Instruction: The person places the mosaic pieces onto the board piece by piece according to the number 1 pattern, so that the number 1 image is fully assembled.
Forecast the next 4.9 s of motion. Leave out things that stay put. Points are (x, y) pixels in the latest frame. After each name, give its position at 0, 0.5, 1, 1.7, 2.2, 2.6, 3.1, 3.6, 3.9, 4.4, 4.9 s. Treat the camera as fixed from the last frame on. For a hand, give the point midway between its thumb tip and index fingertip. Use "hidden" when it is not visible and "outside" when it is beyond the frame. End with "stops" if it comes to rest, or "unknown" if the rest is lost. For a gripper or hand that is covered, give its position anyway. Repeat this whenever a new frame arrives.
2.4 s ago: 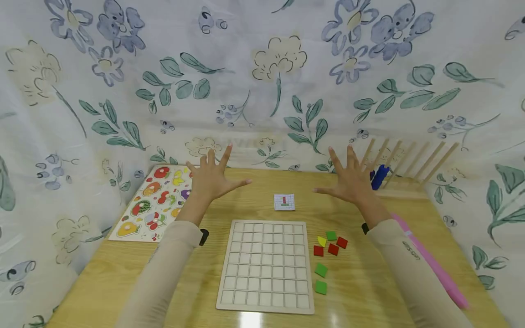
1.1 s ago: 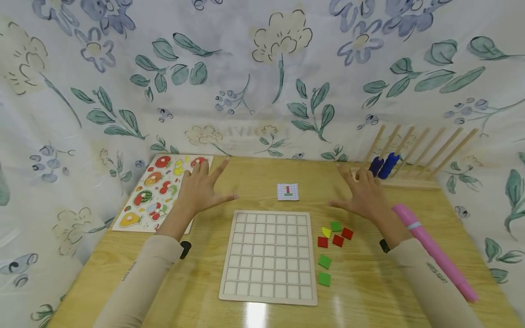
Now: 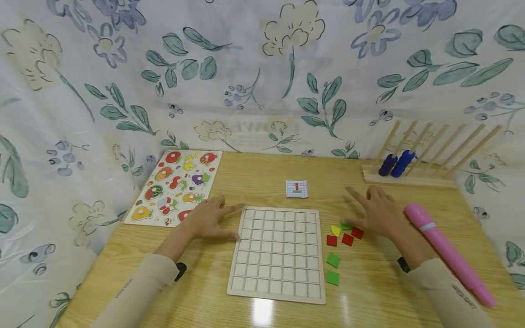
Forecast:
yellow mosaic piece: (336, 231) (336, 231) (336, 231) (336, 231) (333, 230) (327, 227) (308, 226) (288, 224) (279, 223) (272, 224) (268, 225)
right hand: (340, 204) (332, 214) (330, 224) (331, 231) (329, 231) (322, 229) (303, 228) (282, 226) (275, 224) (267, 224) (263, 227)

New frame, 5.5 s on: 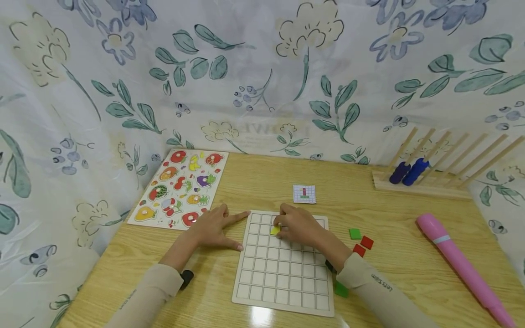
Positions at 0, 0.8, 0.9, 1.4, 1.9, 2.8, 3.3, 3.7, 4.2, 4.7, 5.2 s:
red square mosaic tile: (340, 251) (340, 251) (340, 251) (340, 251) (340, 251) (340, 249) (340, 246) (335, 244) (323, 236) (314, 234) (300, 233)
right hand: (270, 233) (304, 232) (310, 234) (332, 240) (334, 245) (336, 252) (336, 249) (329, 247) (319, 239) (309, 237) (295, 235)

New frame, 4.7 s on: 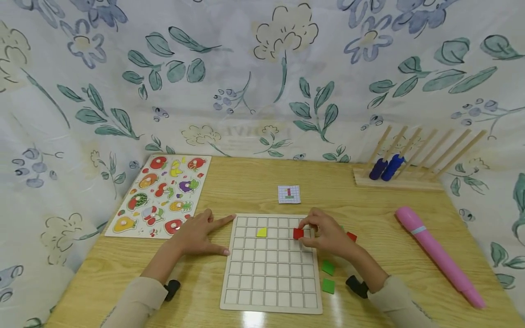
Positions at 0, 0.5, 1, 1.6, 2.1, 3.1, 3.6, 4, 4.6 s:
red square mosaic tile: (299, 234) (285, 233) (279, 233) (273, 232) stops
right hand: (294, 237) (280, 236) (274, 236) (268, 234) (268, 237) (299, 241) (323, 238) (337, 236) (347, 238)

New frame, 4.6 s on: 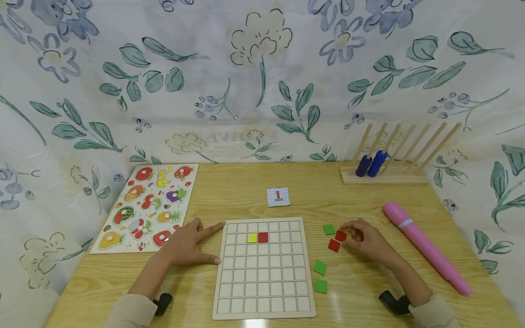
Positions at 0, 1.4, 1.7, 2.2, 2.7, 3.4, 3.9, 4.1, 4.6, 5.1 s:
red square mosaic tile: (340, 236) (328, 237) (315, 240) (292, 242) (279, 244) (266, 249) stops
right hand: (336, 236) (323, 239) (310, 243) (287, 246) (273, 249) (260, 252) (260, 253) (259, 255) (268, 248) (304, 239)

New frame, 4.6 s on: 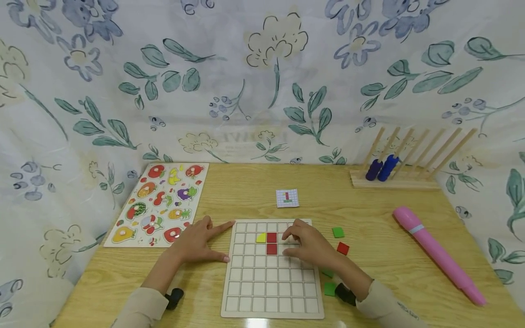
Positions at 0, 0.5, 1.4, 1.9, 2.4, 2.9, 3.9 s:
red square mosaic tile: (343, 248) (344, 247) (345, 246) (344, 246) (344, 247) (341, 245) (310, 247)
right hand: (278, 248) (314, 240) (332, 245) (335, 246) (335, 250) (334, 246) (302, 250)

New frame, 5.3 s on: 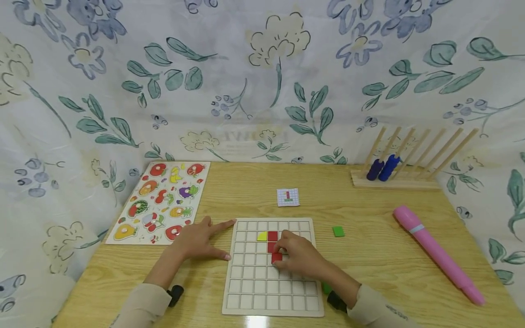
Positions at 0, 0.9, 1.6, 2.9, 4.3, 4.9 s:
green square mosaic tile: (338, 231) (338, 231) hidden (340, 232) (315, 253) (297, 262)
right hand: (269, 260) (267, 261) (314, 245) (333, 234) (308, 256) (291, 266)

